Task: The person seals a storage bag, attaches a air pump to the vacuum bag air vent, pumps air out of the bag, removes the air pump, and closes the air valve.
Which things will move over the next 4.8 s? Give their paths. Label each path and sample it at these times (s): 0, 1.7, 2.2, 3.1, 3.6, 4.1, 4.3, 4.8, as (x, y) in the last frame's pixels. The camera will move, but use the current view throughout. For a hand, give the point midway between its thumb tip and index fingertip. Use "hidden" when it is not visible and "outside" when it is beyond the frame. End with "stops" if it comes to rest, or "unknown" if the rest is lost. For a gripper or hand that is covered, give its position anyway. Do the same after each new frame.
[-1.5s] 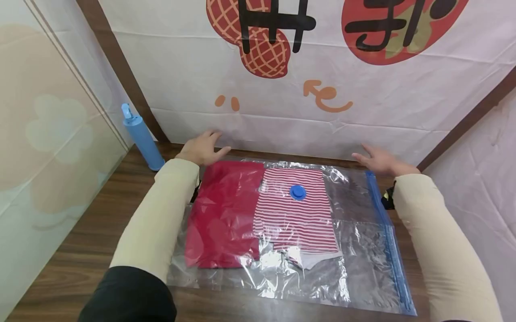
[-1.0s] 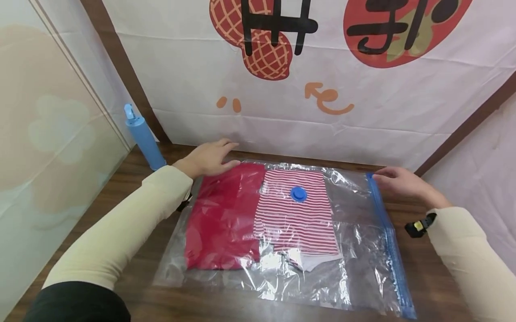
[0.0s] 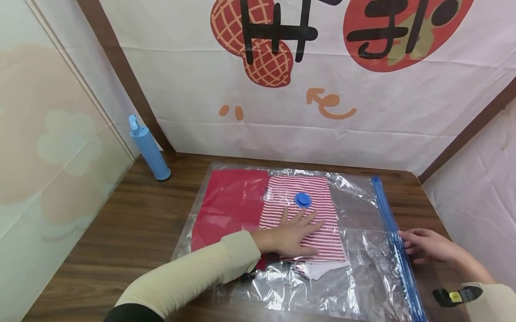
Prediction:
clear vacuum storage bag with blue zip seal: (290, 236) (282, 232) (269, 231) (268, 228) stops
left hand: (311, 235) (308, 242) (304, 236) (278, 245) (271, 238) (270, 250) stops
right hand: (391, 234) (350, 212) (312, 206) (296, 204) (281, 216) (278, 232) (276, 235) (275, 239)

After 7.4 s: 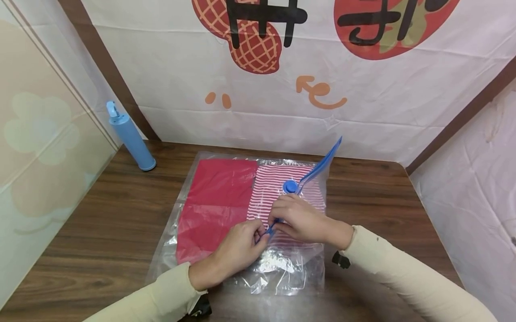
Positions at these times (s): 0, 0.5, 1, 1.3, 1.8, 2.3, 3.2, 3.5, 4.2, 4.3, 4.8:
left hand: (254, 238) (254, 237) (252, 237) (256, 233) (254, 234) (251, 231) (253, 225) stops
right hand: (261, 227) (261, 225) (263, 220) (262, 222) (261, 223) (262, 216) (262, 214) (267, 211) (268, 209) (269, 206) (274, 201)

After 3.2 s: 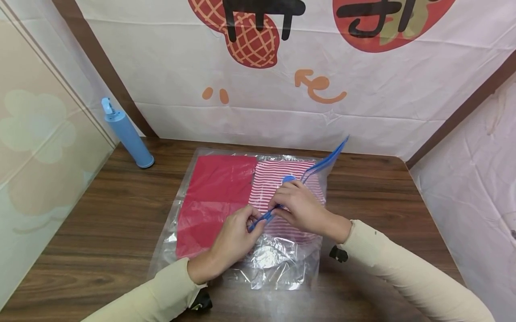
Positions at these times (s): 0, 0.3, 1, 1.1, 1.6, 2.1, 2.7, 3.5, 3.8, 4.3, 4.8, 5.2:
right hand: (261, 211) (266, 208) (267, 206) (268, 203) (273, 198) (274, 197) (273, 199) (273, 200) (272, 200) stops

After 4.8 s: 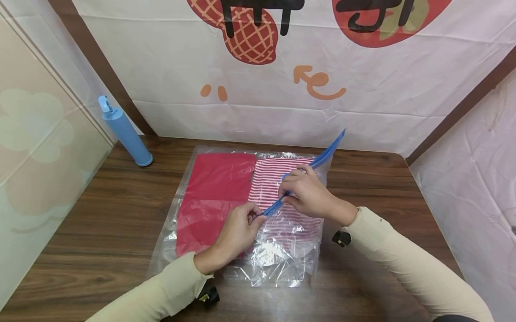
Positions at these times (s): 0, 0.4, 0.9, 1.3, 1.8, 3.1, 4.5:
right hand: (271, 199) (269, 201) (264, 207) (265, 206) (264, 206) (267, 207) (270, 201)

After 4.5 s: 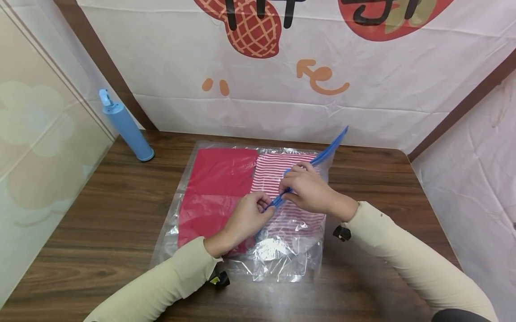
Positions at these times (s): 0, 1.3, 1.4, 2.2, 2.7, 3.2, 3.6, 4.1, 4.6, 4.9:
left hand: (262, 207) (264, 202) (264, 202) (264, 202) (267, 199) stops
right hand: (272, 197) (274, 192) (274, 192) (276, 192) (277, 191) (279, 189) (280, 188) (279, 186) (280, 185) (283, 183)

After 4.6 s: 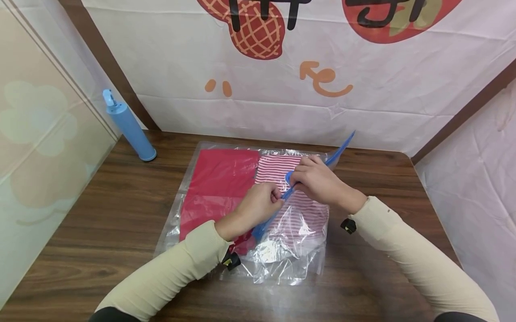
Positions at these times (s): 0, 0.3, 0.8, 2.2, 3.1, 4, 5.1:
left hand: (270, 202) (270, 202) (278, 194) (275, 196) (273, 198) (280, 188) (279, 192)
right hand: (282, 186) (285, 184) (287, 184) (288, 179) (290, 177) (292, 176) (296, 175)

